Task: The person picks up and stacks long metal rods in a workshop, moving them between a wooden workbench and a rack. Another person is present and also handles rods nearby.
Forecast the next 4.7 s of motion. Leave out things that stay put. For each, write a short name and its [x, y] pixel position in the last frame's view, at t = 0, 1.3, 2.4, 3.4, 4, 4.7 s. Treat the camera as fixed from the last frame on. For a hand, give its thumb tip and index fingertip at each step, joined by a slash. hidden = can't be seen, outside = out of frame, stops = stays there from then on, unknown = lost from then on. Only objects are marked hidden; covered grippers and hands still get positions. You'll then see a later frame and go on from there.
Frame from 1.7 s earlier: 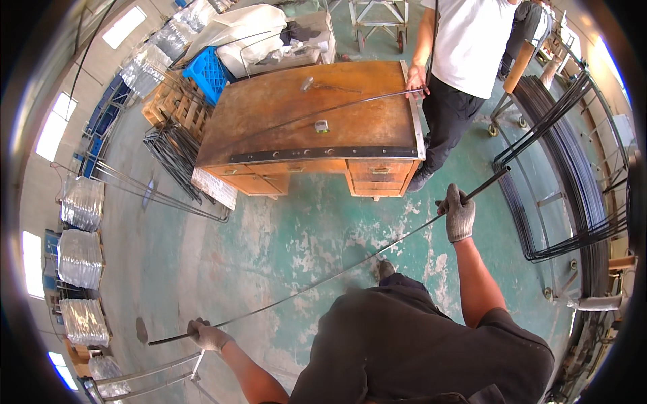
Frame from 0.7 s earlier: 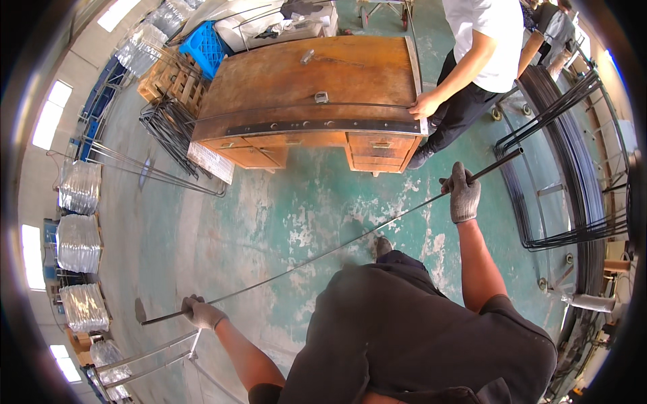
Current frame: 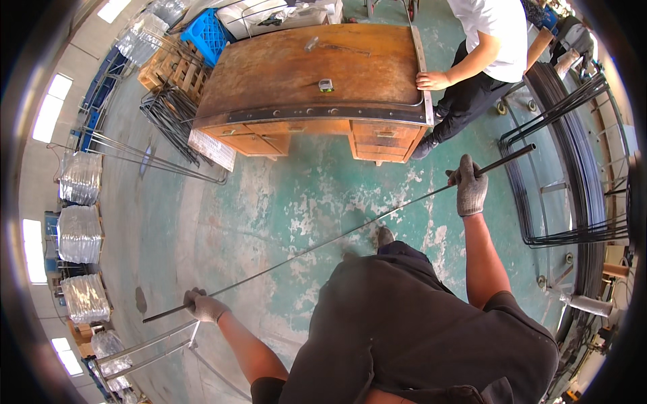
U-shaped black metal rod: [344, 234] [332, 240] [357, 229] [351, 232] [356, 231] [330, 239]

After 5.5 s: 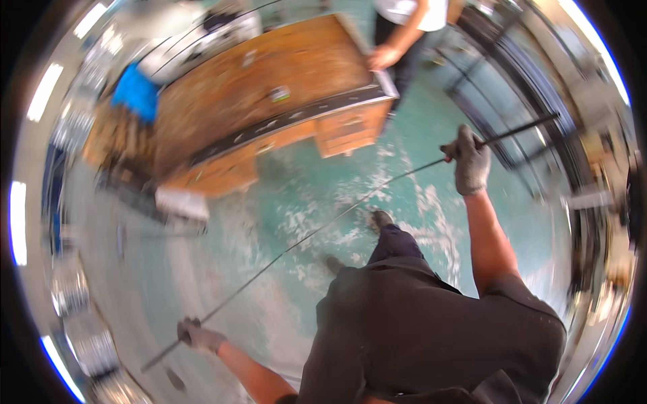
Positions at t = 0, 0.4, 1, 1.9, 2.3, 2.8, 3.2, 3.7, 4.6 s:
U-shaped black metal rod: [329, 222] [416, 240] [546, 239] [561, 128] [558, 112] [538, 110] [478, 134] stops
left hand: [181, 323]/[180, 321] [202, 251]/[205, 247] [483, 132]/[483, 134] [519, 22]/[516, 19] [519, 27]/[514, 22] [529, 78]/[526, 76] [502, 119]/[496, 119] [482, 170]/[474, 171] [372, 255]/[364, 256]
right hand: [466, 124]/[457, 148] [575, 221]/[554, 233] [594, 257]/[583, 261] [603, 187]/[598, 188] [597, 167]/[593, 167] [591, 141]/[585, 142] [579, 147]/[581, 159] [517, 128]/[516, 128] [408, 162]/[408, 158]

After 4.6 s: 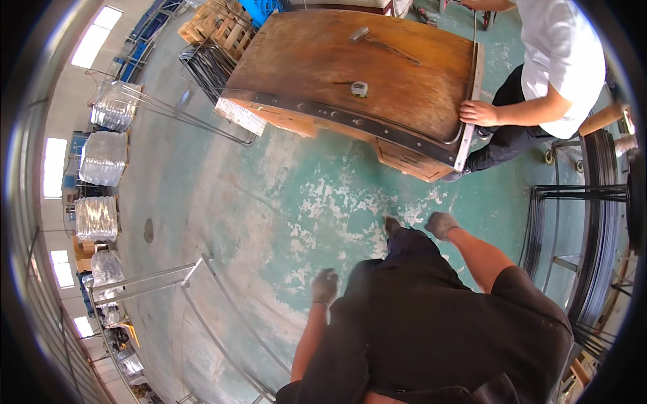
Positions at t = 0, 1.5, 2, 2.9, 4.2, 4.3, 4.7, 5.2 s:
U-shaped black metal rod: [473, 71] [473, 71] [436, 72] [436, 44] [432, 113] [429, 116] [418, 124] [426, 116]
left hand: [335, 274]/[330, 269] [254, 116]/[256, 116] [229, 104]/[230, 109] [227, 102]/[227, 110] [238, 108]/[238, 111] [238, 106]/[238, 109] [232, 90]/[232, 95] [237, 39]/[241, 38]
right hand: [426, 229]/[432, 225] [364, 134]/[361, 144] [327, 122]/[350, 116] [315, 121]/[329, 109] [281, 156]/[287, 159] [280, 152]/[285, 155] [352, 153]/[366, 155] [377, 159]/[371, 164]

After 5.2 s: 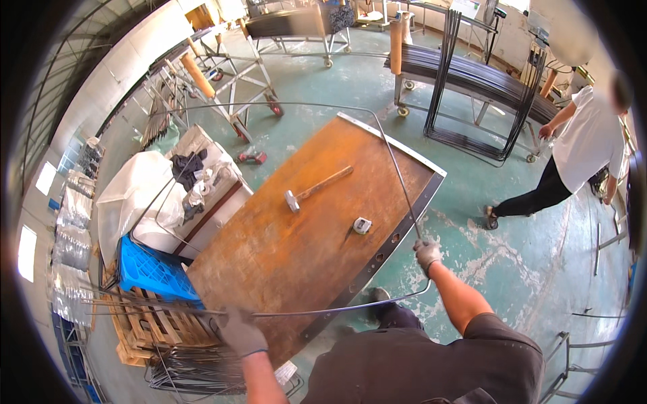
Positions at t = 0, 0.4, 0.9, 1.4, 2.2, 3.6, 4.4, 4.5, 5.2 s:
U-shaped black metal rod: [401, 182] [423, 193] [456, 251] [479, 243] [501, 180] [490, 121] [491, 111] [491, 111] [492, 117]
left hand: [226, 307]/[227, 303] [267, 275]/[267, 273] [229, 240]/[232, 253] [330, 104]/[331, 109] [453, 29]/[453, 33] [442, 50]/[441, 50] [455, 57]/[453, 58] [444, 52]/[442, 52] [431, 53]/[428, 53]
right hand: [416, 240]/[415, 249] [401, 254]/[393, 264] [545, 167]/[543, 171] [598, 174]/[591, 181] [616, 165]/[611, 168] [545, 116]/[543, 120] [541, 117]/[540, 122] [544, 119]/[542, 124] [543, 106]/[544, 109]

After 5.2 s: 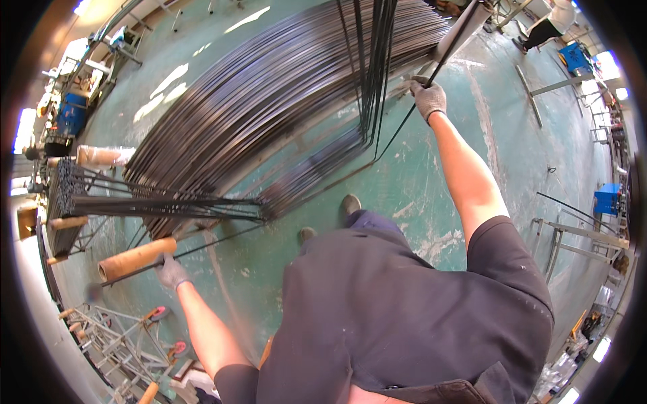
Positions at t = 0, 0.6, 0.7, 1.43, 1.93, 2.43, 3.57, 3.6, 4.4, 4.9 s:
U-shaped black metal rod: [319, 185] [319, 185] [319, 185] [319, 185] [319, 185] [319, 185] [319, 185] [319, 185] [284, 190] [285, 190]
U-shaped black metal rod: [321, 191] [320, 178] [314, 179] [307, 177] [301, 181] [299, 185] [287, 193] stops
left hand: [165, 251]/[164, 252] [146, 223]/[147, 226] [146, 219]/[145, 219] [152, 212]/[149, 208] [156, 209]/[149, 214] [154, 209]/[148, 212] [163, 225]/[162, 226] [163, 226]/[162, 227] [154, 215]/[149, 205] [152, 208]/[150, 202]
right hand: [413, 82]/[413, 80] [401, 38]/[402, 31] [400, 36]/[399, 26] [388, 41]/[395, 36] [386, 43]/[398, 40] [387, 42]/[397, 40] [393, 48]/[402, 53] [394, 49]/[405, 55] [400, 42]/[407, 44] [402, 42]/[406, 43]

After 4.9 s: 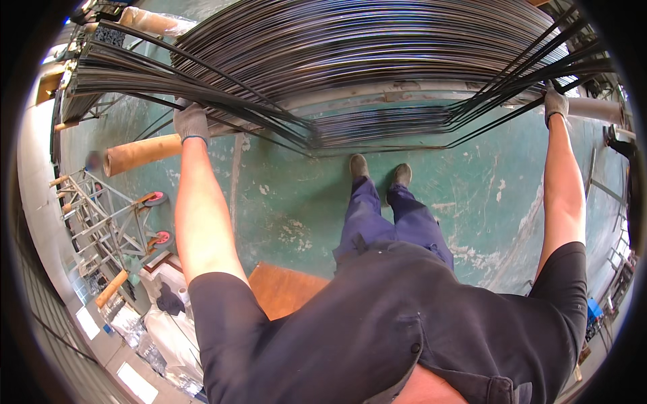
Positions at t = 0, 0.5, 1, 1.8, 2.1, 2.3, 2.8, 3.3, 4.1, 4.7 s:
U-shaped black metal rod: [380, 147] [378, 149] [385, 150] [388, 143] [387, 144] [390, 142] [394, 144] stops
U-shaped black metal rod: [380, 149] [378, 150] [401, 154] [410, 155] [411, 156] [417, 154] [426, 148] [436, 140] [436, 134] [433, 124]
left hand: [196, 99]/[195, 91] [200, 107]/[198, 99] [210, 128]/[211, 127] [203, 137]/[204, 137] [205, 125]/[207, 125] [192, 118]/[192, 116] [176, 91]/[178, 75] [182, 93]/[187, 78] [184, 110]/[186, 103] [185, 100]/[189, 94]
right hand: [547, 77]/[547, 79] [544, 75]/[544, 81] [538, 79]/[538, 86] [550, 85]/[544, 91] [548, 87]/[547, 91] [548, 76]/[552, 79] [543, 60]/[556, 59] [534, 51]/[545, 46] [509, 41]/[558, 65] [521, 43]/[551, 51]

